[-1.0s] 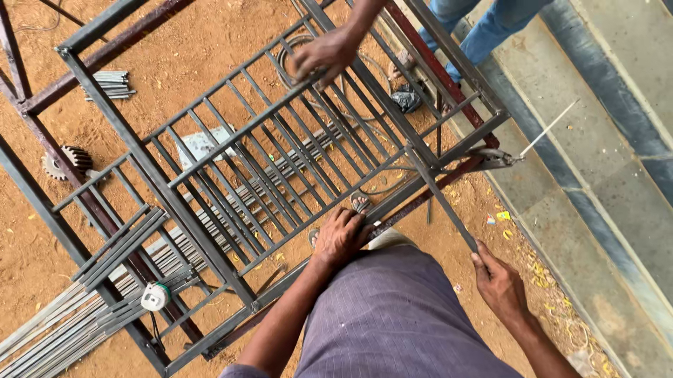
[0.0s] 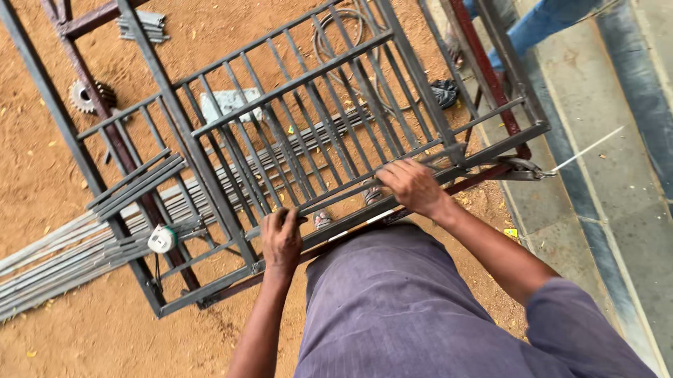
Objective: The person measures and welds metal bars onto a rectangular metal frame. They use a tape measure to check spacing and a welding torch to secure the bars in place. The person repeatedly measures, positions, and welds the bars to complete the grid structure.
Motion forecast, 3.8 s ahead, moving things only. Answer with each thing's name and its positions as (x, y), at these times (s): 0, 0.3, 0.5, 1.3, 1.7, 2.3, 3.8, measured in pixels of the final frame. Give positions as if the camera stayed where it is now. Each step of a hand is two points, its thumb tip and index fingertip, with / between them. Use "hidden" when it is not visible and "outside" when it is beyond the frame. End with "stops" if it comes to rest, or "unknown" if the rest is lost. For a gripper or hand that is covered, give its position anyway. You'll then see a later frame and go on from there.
dark gray square metal bar: (363, 186) (350, 182) (352, 181) (356, 182) (362, 174) (361, 172) (323, 194)
left hand: (300, 219)/(299, 209) (286, 214)/(284, 205) (287, 213)/(284, 204) (272, 218)/(268, 203) (259, 215)/(258, 200) (257, 216)/(252, 202) unknown
right hand: (381, 181)/(380, 174) (371, 173)/(366, 170) (369, 173)/(364, 170) (443, 148)/(441, 144) (464, 139)/(456, 143) (473, 138)/(465, 137) (428, 136)/(413, 133)

